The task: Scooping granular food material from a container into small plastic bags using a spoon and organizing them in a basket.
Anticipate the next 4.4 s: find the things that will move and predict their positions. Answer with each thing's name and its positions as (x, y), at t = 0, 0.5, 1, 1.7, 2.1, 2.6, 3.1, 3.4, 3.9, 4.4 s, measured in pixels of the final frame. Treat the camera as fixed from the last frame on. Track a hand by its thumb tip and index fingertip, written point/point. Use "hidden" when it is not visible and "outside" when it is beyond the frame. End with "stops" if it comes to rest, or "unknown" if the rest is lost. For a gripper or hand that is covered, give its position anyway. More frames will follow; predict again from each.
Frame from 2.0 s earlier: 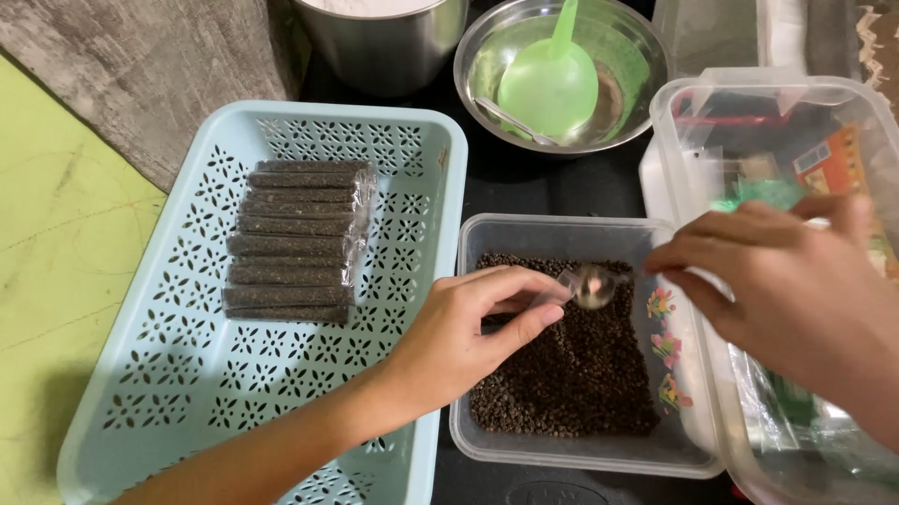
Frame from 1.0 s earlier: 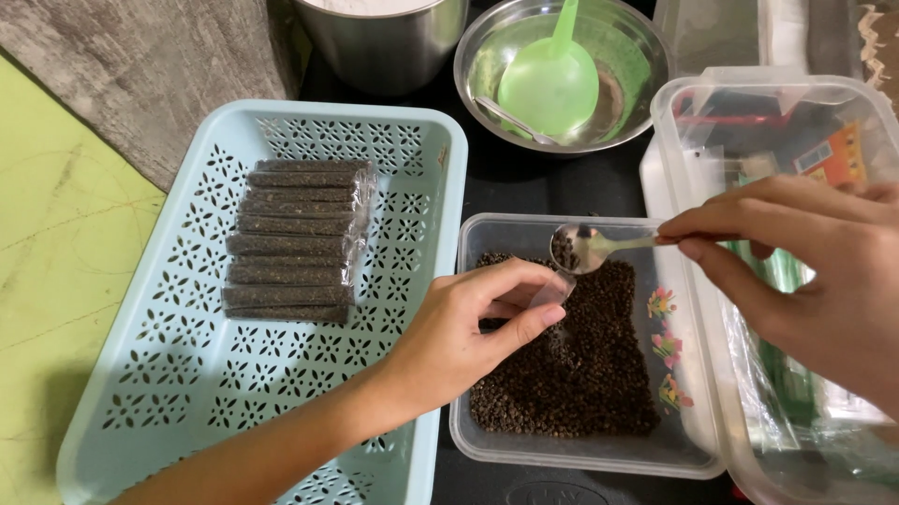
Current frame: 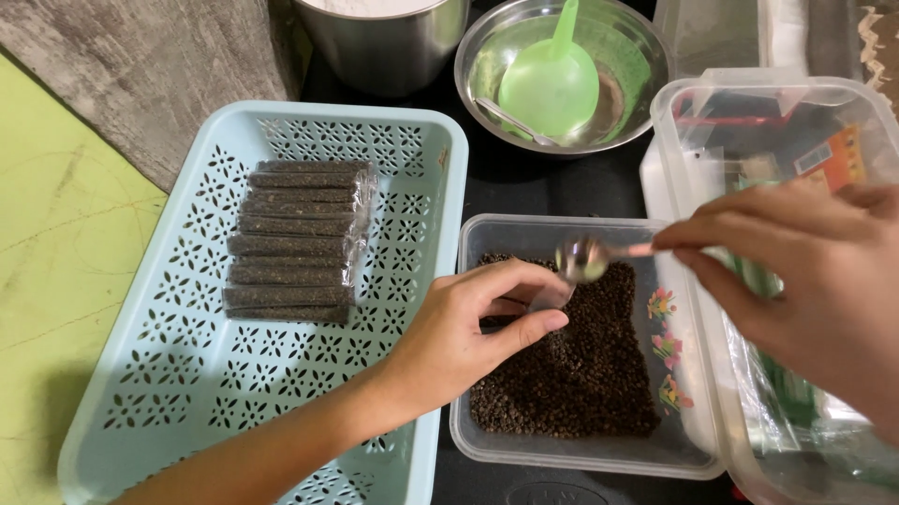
small metal spoon: (618, 252) (592, 337) (613, 262) (613, 242) (613, 245) (605, 321) (591, 315) (604, 300) stops
narrow clear plastic bag of peppercorns: (551, 306) (550, 304) (550, 304) (552, 302) (550, 301) (545, 293) (556, 307) (560, 314) (566, 323) (562, 317)
left hand: (560, 323)/(565, 296) (561, 320)/(570, 295) (559, 317)/(570, 293) (557, 317)/(565, 289) (556, 317)/(555, 290) (555, 310)/(566, 287) (566, 331)/(576, 303) (564, 334)/(578, 307) (570, 346)/(578, 313) (569, 337)/(574, 312)
right hand: (671, 246)/(661, 236) (628, 319)/(613, 327) (666, 255)/(652, 249) (688, 243)/(664, 232) (687, 242)/(665, 231) (660, 313)/(630, 309) (598, 301)/(580, 304) (641, 278)/(612, 301) (658, 281)/(601, 316) (656, 306)/(593, 263)

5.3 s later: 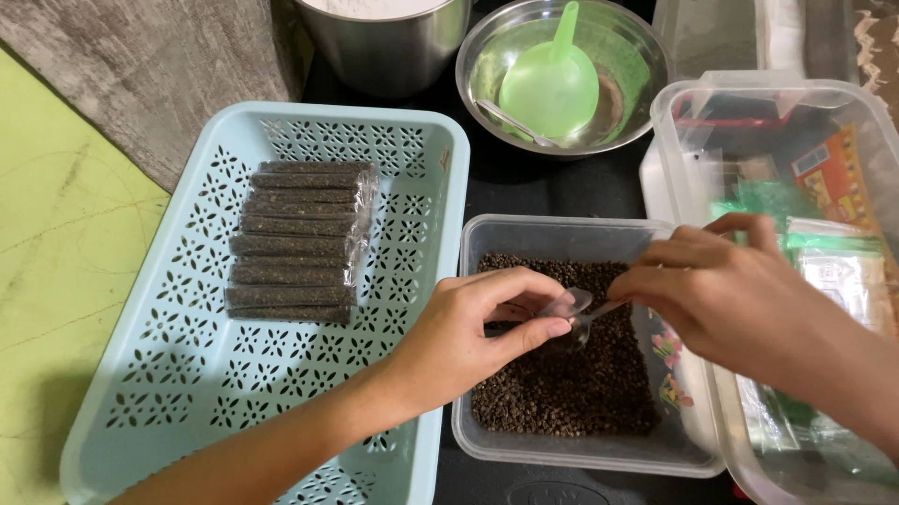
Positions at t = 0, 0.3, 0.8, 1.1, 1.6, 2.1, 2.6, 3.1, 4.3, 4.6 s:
small metal spoon: (601, 310) (614, 264) (621, 245) (622, 242) (628, 225) (594, 308) (594, 296) stops
narrow clear plastic bag of peppercorns: (559, 309) (559, 308) (557, 305) (555, 302) (556, 301) (556, 306) (592, 315) (652, 280) (609, 266) (674, 240)
left hand: (564, 330)/(572, 306) (564, 329)/(568, 305) (562, 324)/(568, 301) (560, 323)/(561, 297) (560, 323)/(565, 299) (564, 328)/(566, 289) (536, 282)/(546, 255) (557, 331)/(573, 307) (521, 283)/(523, 249) (476, 234)/(474, 213)
right hand: (641, 300)/(615, 297) (668, 246)/(648, 244) (710, 233)/(673, 221) (711, 230)/(672, 222) (704, 224)/(675, 205) (611, 317)/(594, 276) (670, 256)/(658, 242) (758, 181)/(781, 178) (758, 156)/(750, 132) (809, 135)/(812, 113)

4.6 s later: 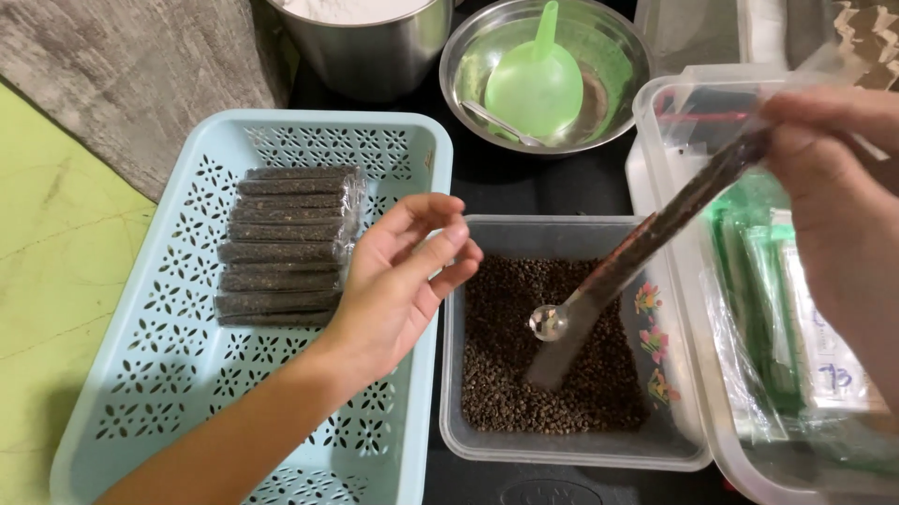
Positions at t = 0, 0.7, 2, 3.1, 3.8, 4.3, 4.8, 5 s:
narrow clear plastic bag of peppercorns: (656, 234) (585, 314) (571, 306) (581, 280) (435, 315) (468, 326) (474, 328) (478, 330)
left hand: (459, 234)/(457, 213) (560, 365)/(577, 332) (530, 362)/(549, 334) (535, 344)/(552, 324) (381, 356)/(390, 275) (539, 334)/(539, 315) (540, 329)/(557, 315) (544, 333)/(557, 313)
right hand: (783, 126)/(784, 104) (663, 291)/(623, 260) (685, 264)/(637, 241) (700, 193)/(666, 162) (563, 308)/(548, 256) (580, 269)/(561, 261) (618, 300)/(587, 296) (632, 298)/(589, 303)

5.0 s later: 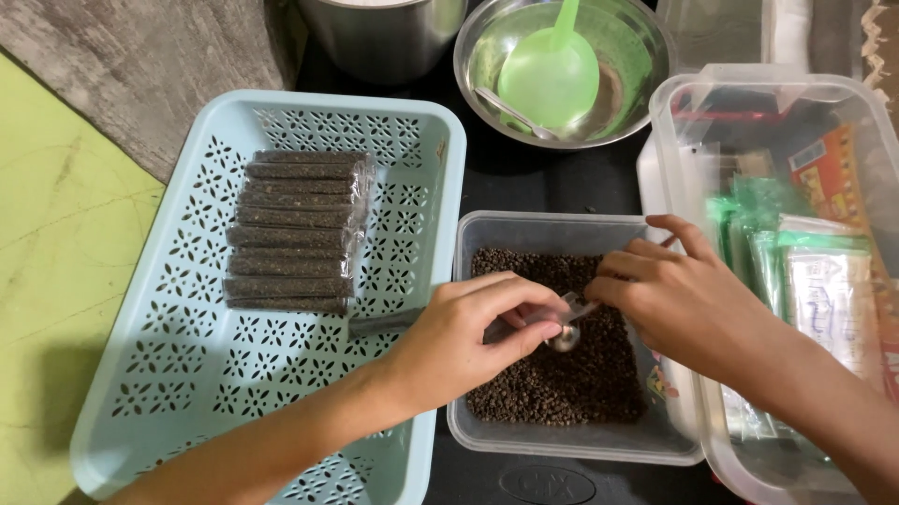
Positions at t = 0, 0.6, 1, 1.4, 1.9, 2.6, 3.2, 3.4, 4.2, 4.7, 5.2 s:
small metal spoon: (586, 310) (587, 286) (589, 266) (619, 235) (629, 239) (610, 245) (603, 293) (589, 283) (607, 237) (611, 241) (607, 249)
left hand: (553, 331)/(567, 312) (556, 331)/(566, 309) (554, 328)/(563, 304) (546, 315)/(558, 294) (546, 314)/(551, 290) (545, 314)/(553, 289) (547, 317)/(552, 293) (547, 316)/(556, 293) (545, 317)/(552, 289) stops
right hand: (637, 295)/(595, 299) (618, 298)/(587, 293) (635, 267)/(612, 255) (680, 228)/(657, 214) (698, 230)/(670, 217) (684, 232)/(655, 235) (635, 285)/(622, 285) (636, 278)/(610, 271) (660, 231)/(644, 225) (677, 236)/(647, 228) (669, 244)/(648, 237)

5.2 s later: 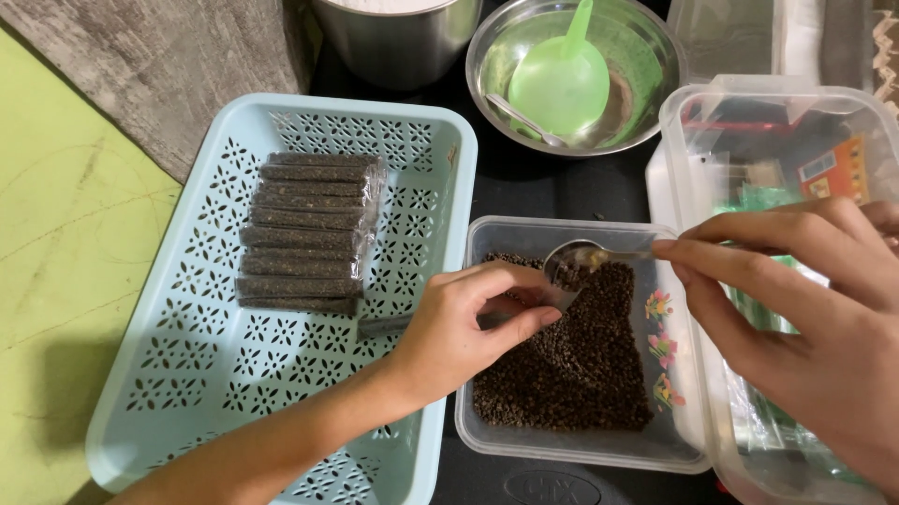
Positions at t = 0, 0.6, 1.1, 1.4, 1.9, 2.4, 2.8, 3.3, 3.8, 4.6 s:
small metal spoon: (618, 255) (604, 302) (600, 293) (635, 283) (639, 261) (628, 251) (629, 250) (593, 328) (588, 320) (588, 320)
narrow clear plastic bag of peppercorns: (489, 320) (489, 320) (490, 320) (491, 318) (492, 320) (491, 320) (489, 320) (495, 324) (512, 305) (517, 339)
left hand: (554, 319)/(559, 295) (552, 315)/(563, 290) (553, 311)/(565, 290) (553, 310)/(563, 289) (554, 317)/(563, 293) (553, 316)/(561, 287) (555, 317)/(562, 285) (555, 325)/(574, 289) (571, 347)/(564, 272) (580, 362)/(577, 310)
right hand: (680, 251)/(659, 244) (631, 295)/(622, 292) (644, 291)/(620, 282) (684, 260)/(666, 269) (700, 254)/(675, 241) (700, 243)/(670, 239) (705, 247)/(672, 240) (622, 316)/(610, 315) (648, 289)/(640, 273) (643, 357)/(602, 329)

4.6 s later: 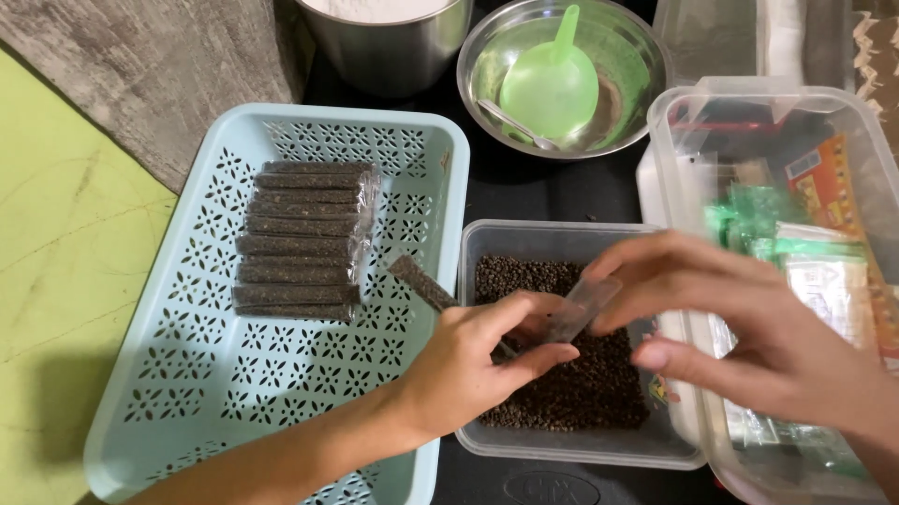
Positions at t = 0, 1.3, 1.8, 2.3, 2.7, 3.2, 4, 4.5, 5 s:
narrow clear plastic bag of peppercorns: (511, 339) (589, 298) (596, 292) (614, 275) (638, 243) (522, 291) (535, 276) (504, 266) (586, 293)
left hand: (573, 361)/(569, 310) (559, 342)/(568, 309) (572, 346)/(579, 278) (573, 321)/(593, 284) (587, 271)/(619, 283) (509, 293)/(483, 318) (543, 299)/(530, 317) (521, 238)/(541, 235) (586, 334)/(592, 318)
right hand: (633, 354)/(594, 327) (642, 307)/(601, 281) (636, 302)/(604, 271) (660, 298)/(625, 257) (711, 256)/(670, 206) (573, 314)/(552, 268) (573, 330)/(566, 321) (613, 295)/(616, 257) (639, 288)/(619, 249)

